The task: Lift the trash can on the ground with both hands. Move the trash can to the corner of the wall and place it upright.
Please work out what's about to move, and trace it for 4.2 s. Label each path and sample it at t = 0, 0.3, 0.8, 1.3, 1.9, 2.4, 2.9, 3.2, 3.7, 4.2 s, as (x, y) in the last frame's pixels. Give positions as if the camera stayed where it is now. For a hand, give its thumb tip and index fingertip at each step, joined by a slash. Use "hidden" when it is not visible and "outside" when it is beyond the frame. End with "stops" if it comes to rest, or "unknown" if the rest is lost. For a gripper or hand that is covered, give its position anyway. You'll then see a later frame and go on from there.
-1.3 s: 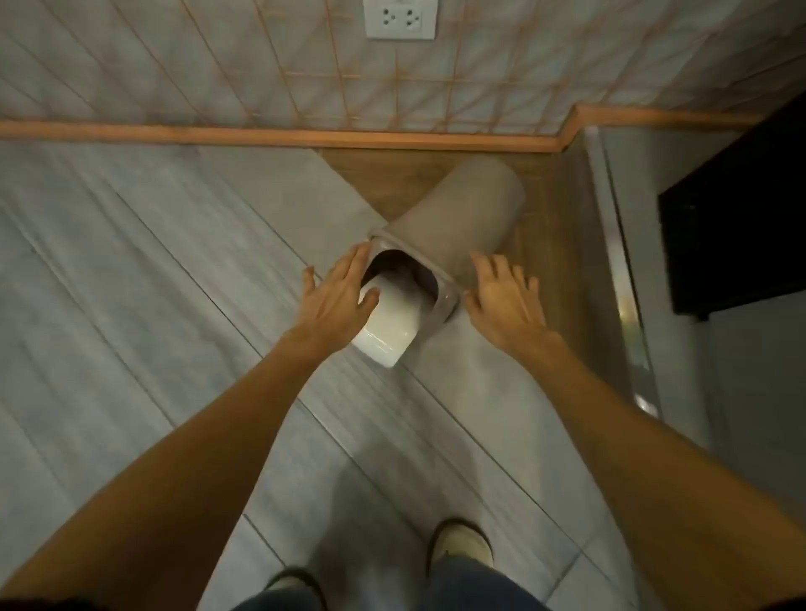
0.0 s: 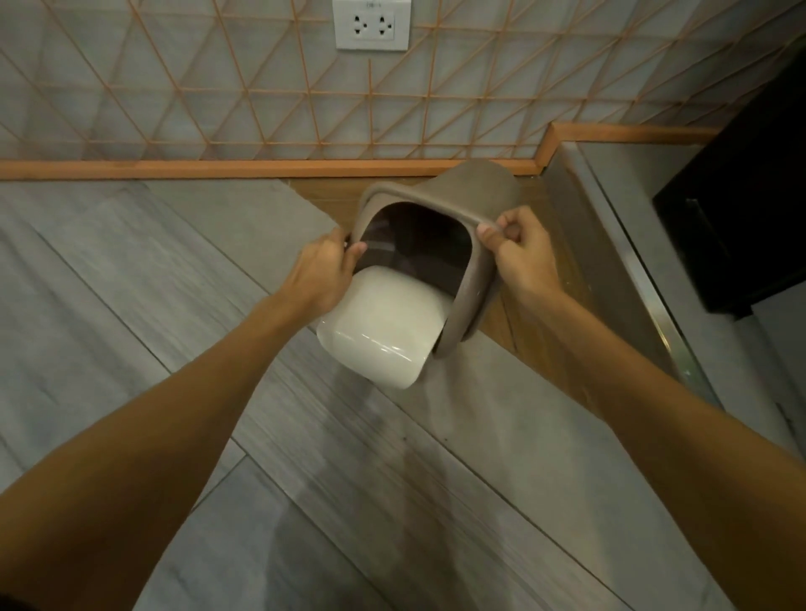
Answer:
taupe trash can with white swing lid: (426, 262) (436, 238) (456, 211) (463, 227) (475, 235) (487, 231) (500, 184) (499, 155) (493, 129) (494, 127)
left hand: (361, 241)/(354, 241) (375, 177)/(359, 202) (405, 148)/(403, 166) (453, 181)/(387, 121) (468, 199)/(381, 141) (461, 266)/(417, 202) (487, 201)/(431, 146) (486, 159)/(432, 121) (483, 122)/(432, 94) (466, 121)/(408, 93)
right hand: (481, 226)/(492, 233) (519, 166)/(515, 169) (522, 120)/(531, 134) (523, 122)/(513, 143) (608, 153)/(609, 142) (530, 256)/(562, 204) (534, 199)/(566, 149) (529, 159)/(559, 117) (517, 125)/(546, 102) (525, 115)/(601, 68)

